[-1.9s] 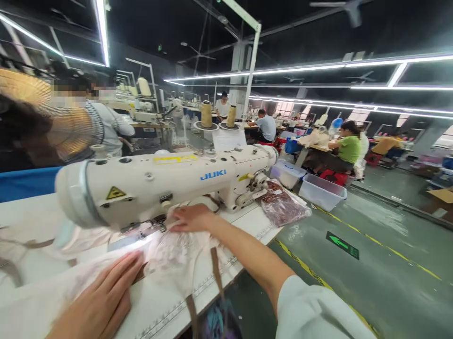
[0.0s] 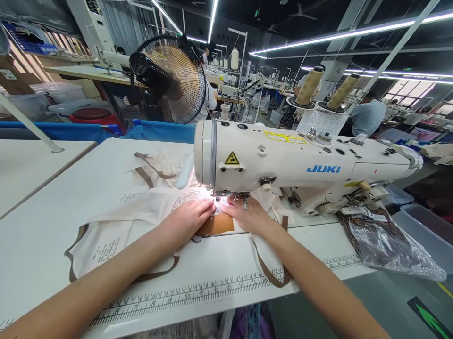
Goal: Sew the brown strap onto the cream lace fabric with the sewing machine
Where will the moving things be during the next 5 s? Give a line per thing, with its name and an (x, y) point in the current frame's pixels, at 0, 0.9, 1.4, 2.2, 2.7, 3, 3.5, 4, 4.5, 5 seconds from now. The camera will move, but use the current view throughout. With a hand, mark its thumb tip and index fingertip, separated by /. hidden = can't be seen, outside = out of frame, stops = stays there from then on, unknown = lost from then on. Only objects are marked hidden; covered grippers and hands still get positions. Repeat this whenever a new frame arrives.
cream lace bra with brown straps: (195, 200) (222, 202) (212, 199) (198, 196) stops
small brown ribbon bow: hidden hidden hidden (215, 248) (216, 238) (219, 229) (216, 222) (212, 214) stops
right hand: (236, 208)/(225, 209) (260, 223)/(259, 217) (361, 222)/(359, 223) (223, 242)/(225, 245) (214, 250)/(220, 251) (220, 238)/(224, 240) (223, 222)/(223, 228) (216, 219)/(215, 220) stops

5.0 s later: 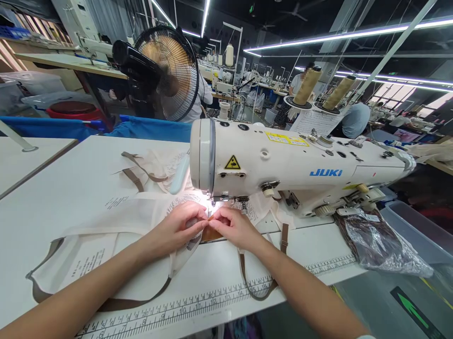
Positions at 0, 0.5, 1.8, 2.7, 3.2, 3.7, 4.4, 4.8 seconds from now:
small brown ribbon bow: (209, 218) (209, 216) (214, 208) stops
left hand: (209, 218)/(200, 228) (208, 216)/(199, 228) (198, 220)/(213, 212) stops

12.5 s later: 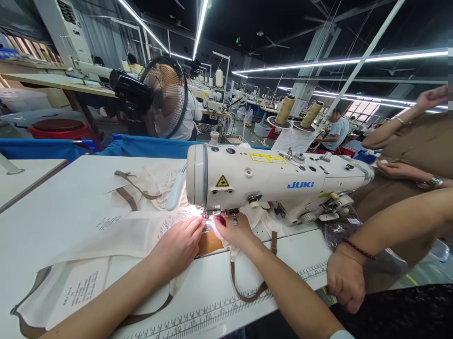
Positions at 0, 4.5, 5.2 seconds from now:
cream lace bra with brown straps: (184, 217) (213, 236) (213, 236)
small brown ribbon bow: hidden (311, 240) (286, 255)
left hand: (194, 237)/(204, 224) (274, 288)/(267, 264) (304, 257)/(281, 263)
right hand: (217, 217)/(216, 221) (312, 240)/(308, 242) (281, 260)/(279, 261)

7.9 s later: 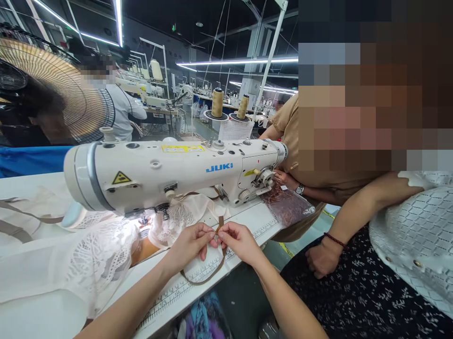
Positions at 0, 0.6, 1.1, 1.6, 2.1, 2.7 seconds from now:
small brown ribbon bow: (217, 233) (218, 233) (242, 219) stops
left hand: (220, 230)/(214, 238) (220, 231)/(214, 236) (213, 266)/(210, 273) (176, 286)/(181, 289) (147, 274)/(149, 284) (114, 225)/(123, 222)
right hand: (217, 233)/(218, 237) (217, 234)/(219, 239) (249, 215)/(247, 215) (245, 225)/(243, 227) (237, 237)/(236, 244) (235, 240)/(236, 243)

